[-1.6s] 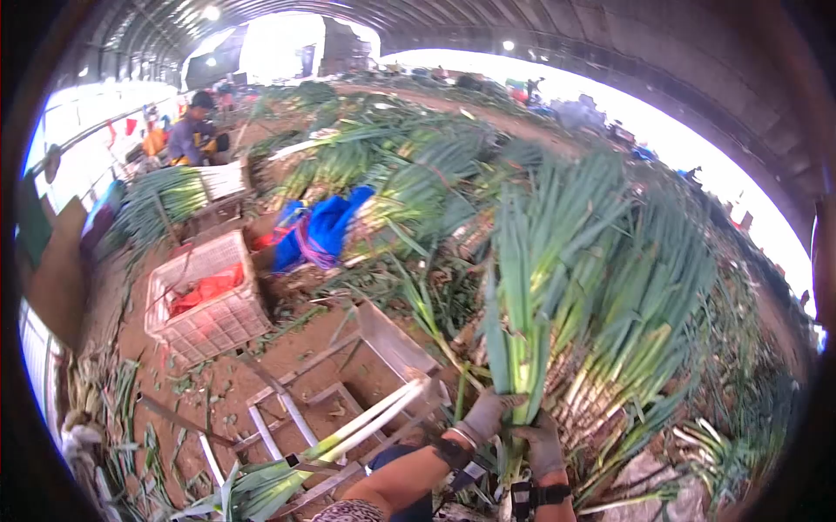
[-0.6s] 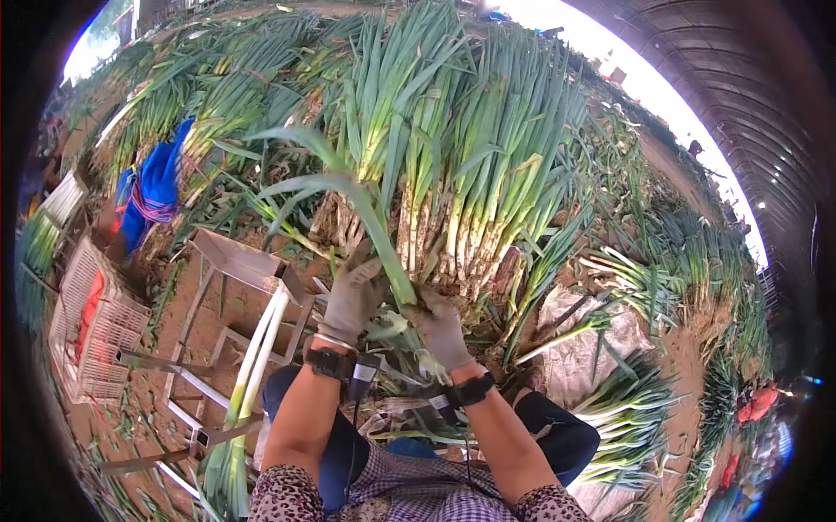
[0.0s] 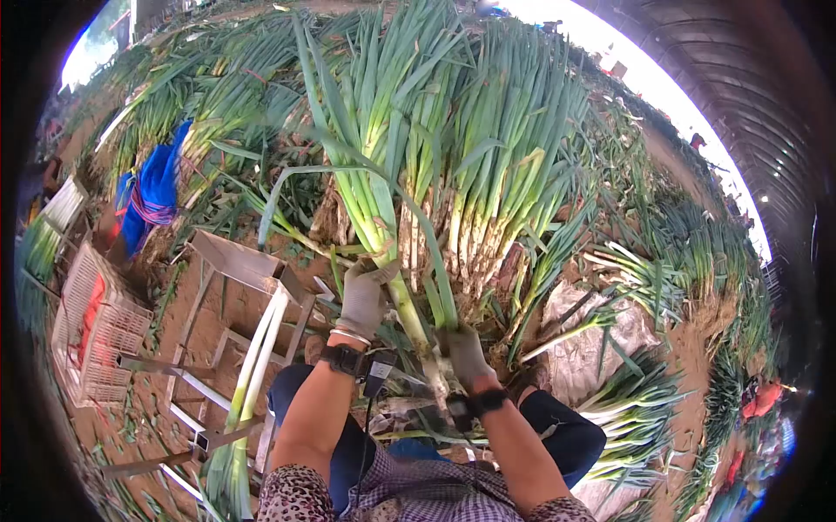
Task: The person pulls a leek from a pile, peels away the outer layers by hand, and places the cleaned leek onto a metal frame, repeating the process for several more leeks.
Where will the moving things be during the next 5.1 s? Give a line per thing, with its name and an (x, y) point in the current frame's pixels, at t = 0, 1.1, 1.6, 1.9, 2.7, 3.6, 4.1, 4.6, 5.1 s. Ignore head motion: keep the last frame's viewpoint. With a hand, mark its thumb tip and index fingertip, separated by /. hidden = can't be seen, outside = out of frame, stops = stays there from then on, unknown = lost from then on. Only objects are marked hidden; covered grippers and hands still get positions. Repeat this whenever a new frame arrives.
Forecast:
large leek with white stalk and green leaves: (388, 268) (383, 260) (380, 259) (391, 258) (396, 268) (592, 351) (679, 382) (715, 407) (636, 349)
left hand: (393, 264)/(388, 250) (388, 253)/(385, 244) (385, 250)/(381, 240) (420, 278)/(422, 283) (426, 285)/(423, 289) (555, 355)/(553, 343) (587, 334)/(584, 326) (612, 315)/(641, 275) (645, 387)/(653, 369)
right hand: (437, 340)/(440, 328) (443, 339)/(441, 330) (455, 401)/(461, 383) (444, 365)/(447, 362) (527, 461)/(529, 466) (597, 347)/(587, 338) (694, 387)/(687, 376) (725, 414)/(723, 400) (620, 420)/(628, 385)

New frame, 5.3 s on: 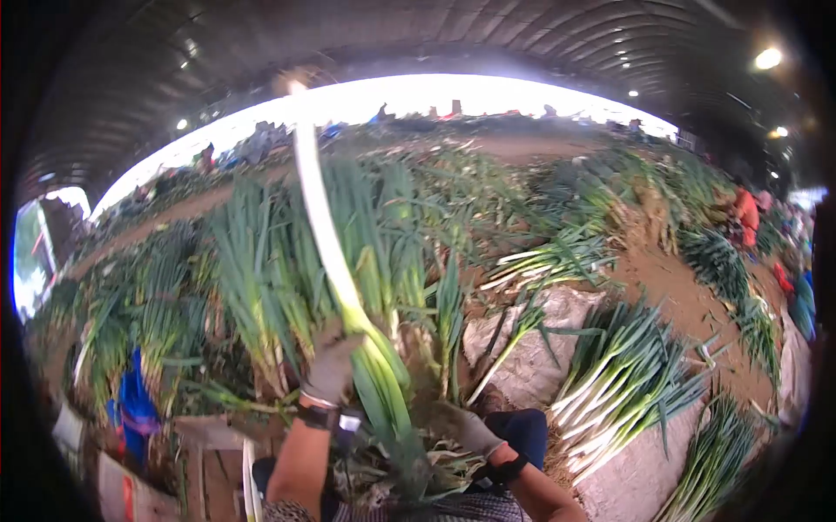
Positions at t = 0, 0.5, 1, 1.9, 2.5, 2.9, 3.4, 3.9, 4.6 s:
large leek with white stalk and green leaves: (353, 317) hidden outside outside outside stops
long leek with slightly curved stalk: hidden hidden hidden hidden (276, 307) (294, 301) (281, 280) (270, 301) (249, 364)
right hand: (436, 427)/(432, 408) (374, 445)/(371, 445) (332, 468)/(336, 466) (243, 468)/(230, 452) (326, 390)/(324, 382) (321, 369)/(322, 363) (310, 350)/(310, 354) (340, 380)/(340, 385) (399, 443)/(396, 425)

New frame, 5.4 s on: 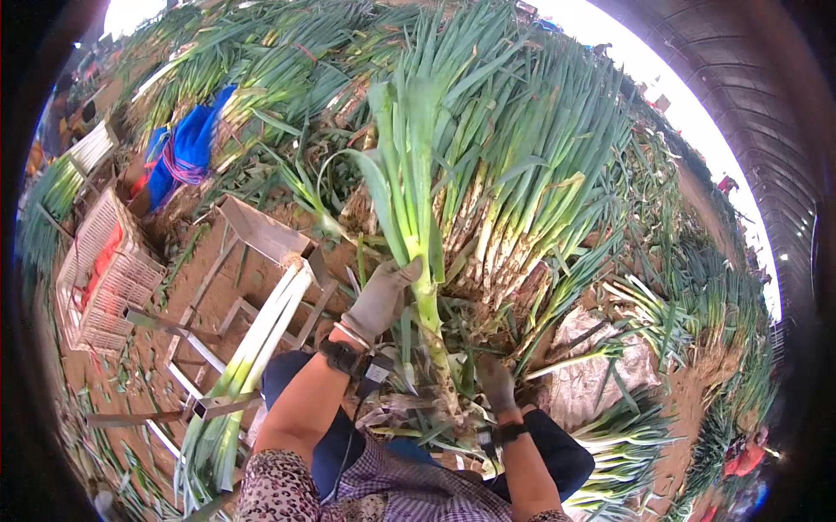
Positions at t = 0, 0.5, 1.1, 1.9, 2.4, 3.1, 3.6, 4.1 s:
long leek with slightly curved stalk: (421, 274) (458, 285) (436, 269) (409, 284) (405, 285) (555, 295) (579, 354) (544, 361)
left hand: (418, 259)/(427, 262) (452, 282)/(462, 287) (425, 246)/(447, 251) (402, 252)/(410, 252) (396, 246)/(411, 247) (412, 250)/(421, 256) (442, 267)/(456, 266) (440, 273)/(449, 263)
right hand: (480, 367)/(483, 358) (464, 324)/(460, 310) (430, 319)/(443, 304) (407, 343)/(411, 334) (416, 318)/(421, 299) (432, 310)/(443, 299) (459, 322)/(460, 307) (451, 362)/(453, 356)

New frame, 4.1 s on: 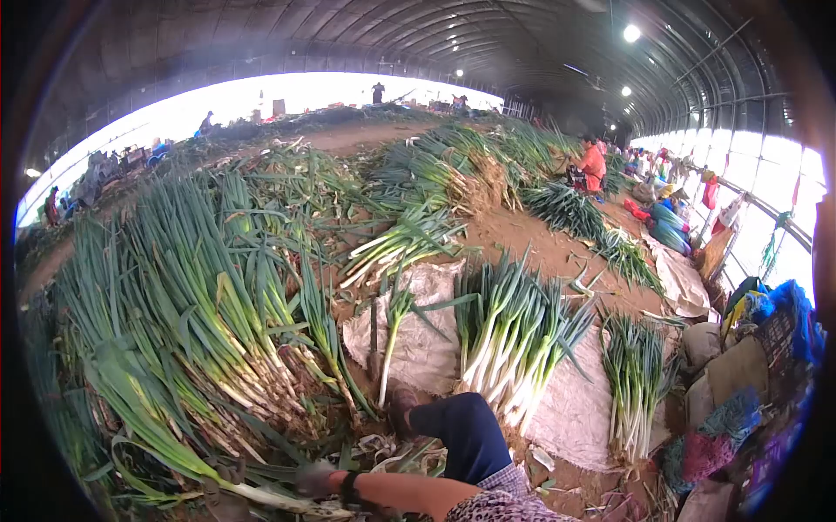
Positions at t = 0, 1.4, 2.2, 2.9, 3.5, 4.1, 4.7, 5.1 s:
long leek with slightly curved stalk: (229, 485) (204, 491) (184, 502) (180, 505) (182, 504) (200, 495) (183, 484) (231, 434)
left hand: (208, 473)/(206, 460) (190, 480)/(188, 476) (174, 490)/(174, 488) (171, 491)/(176, 491) (171, 492)/(176, 493) (191, 482)/(195, 487) (170, 472)/(176, 473) (231, 450)/(220, 441)
right hand: (305, 487)/(303, 481) (258, 509)/(252, 501) (312, 519)/(306, 504) (359, 513)/(360, 504) (407, 484)/(389, 463) (331, 518)/(310, 499) (349, 467)/(339, 458) (241, 425)/(234, 414)

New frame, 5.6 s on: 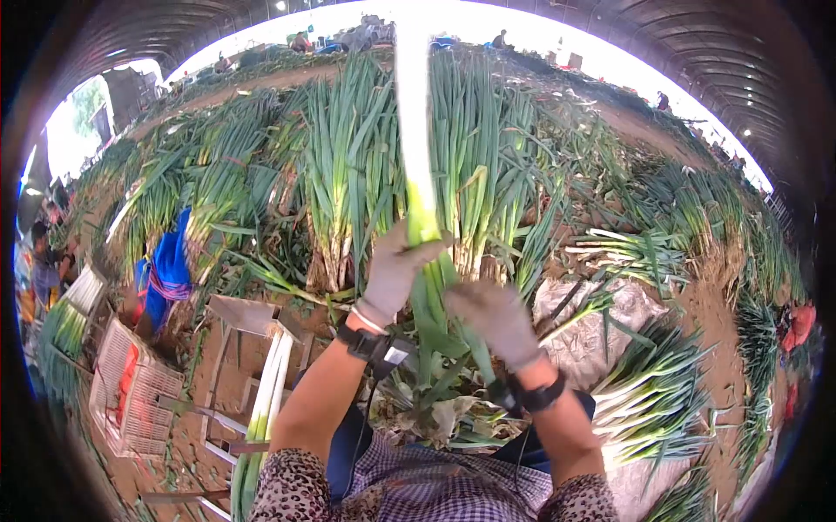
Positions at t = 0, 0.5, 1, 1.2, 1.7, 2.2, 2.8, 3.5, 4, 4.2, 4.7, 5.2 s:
long leek with slightly curved stalk: (422, 222) (367, 220) (278, 229) (230, 243) (184, 242) (57, 360) (240, 435) (240, 426) stops
leek with muddy stalk and drooping leaves: hidden hidden hidden hidden hidden hidden hidden (376, 235) (376, 235) (376, 235) (356, 210) (395, 242)
left hand: (440, 247)/(442, 236) (401, 239)/(400, 224) (314, 234)/(313, 221) (262, 255)/(268, 232) (219, 265)/(223, 242) (71, 398)/(54, 376) (245, 443)/(241, 437) (163, 399)/(161, 388) (349, 296)/(359, 294) (339, 298)/(345, 293) (333, 299)/(340, 290) (338, 285)/(347, 282)
right hand: (457, 296)/(456, 286) (450, 320)/(444, 306) (466, 367)/(464, 359) (455, 346)/(451, 335) (399, 340)/(390, 324) (358, 381)/(357, 373) (369, 394)/(369, 390) (397, 390)/(394, 387) (384, 315)/(380, 310) (376, 291)/(378, 283) (343, 275)/(341, 270) (427, 291)/(417, 297)

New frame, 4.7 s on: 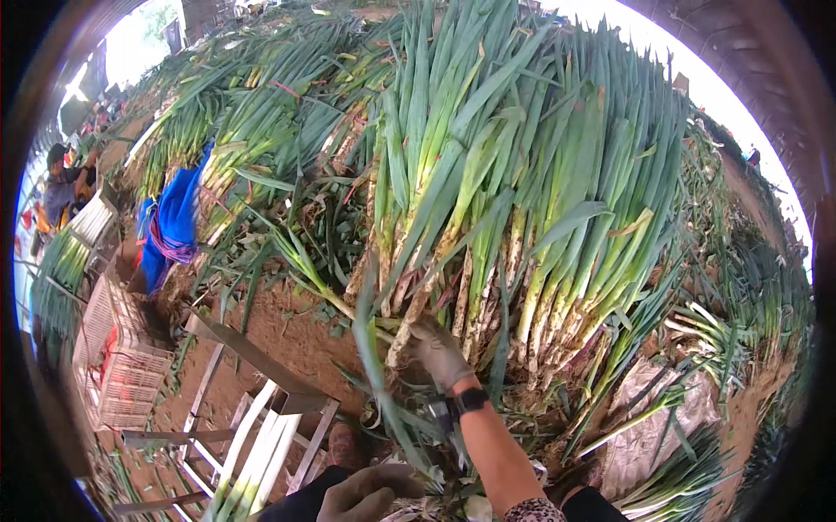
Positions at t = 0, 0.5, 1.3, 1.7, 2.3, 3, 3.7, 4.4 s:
leek with muddy stalk and drooping leaves: (455, 224) (527, 351) (431, 463) (382, 448) (383, 431) (468, 460) (429, 426) (457, 455)
left hand: (389, 495)/(405, 472) (407, 487)/(425, 465) (414, 512)/(439, 489) (361, 468)/(374, 452) (360, 476)/(365, 448) (446, 497)/(468, 478) (398, 457)/(407, 437) (437, 499)/(452, 478)
right hand: (406, 340)/(404, 324) (554, 473)/(531, 463) (476, 500)/(478, 482) outside outside/(423, 510) outside/(470, 512) outside (537, 518)/(572, 475)

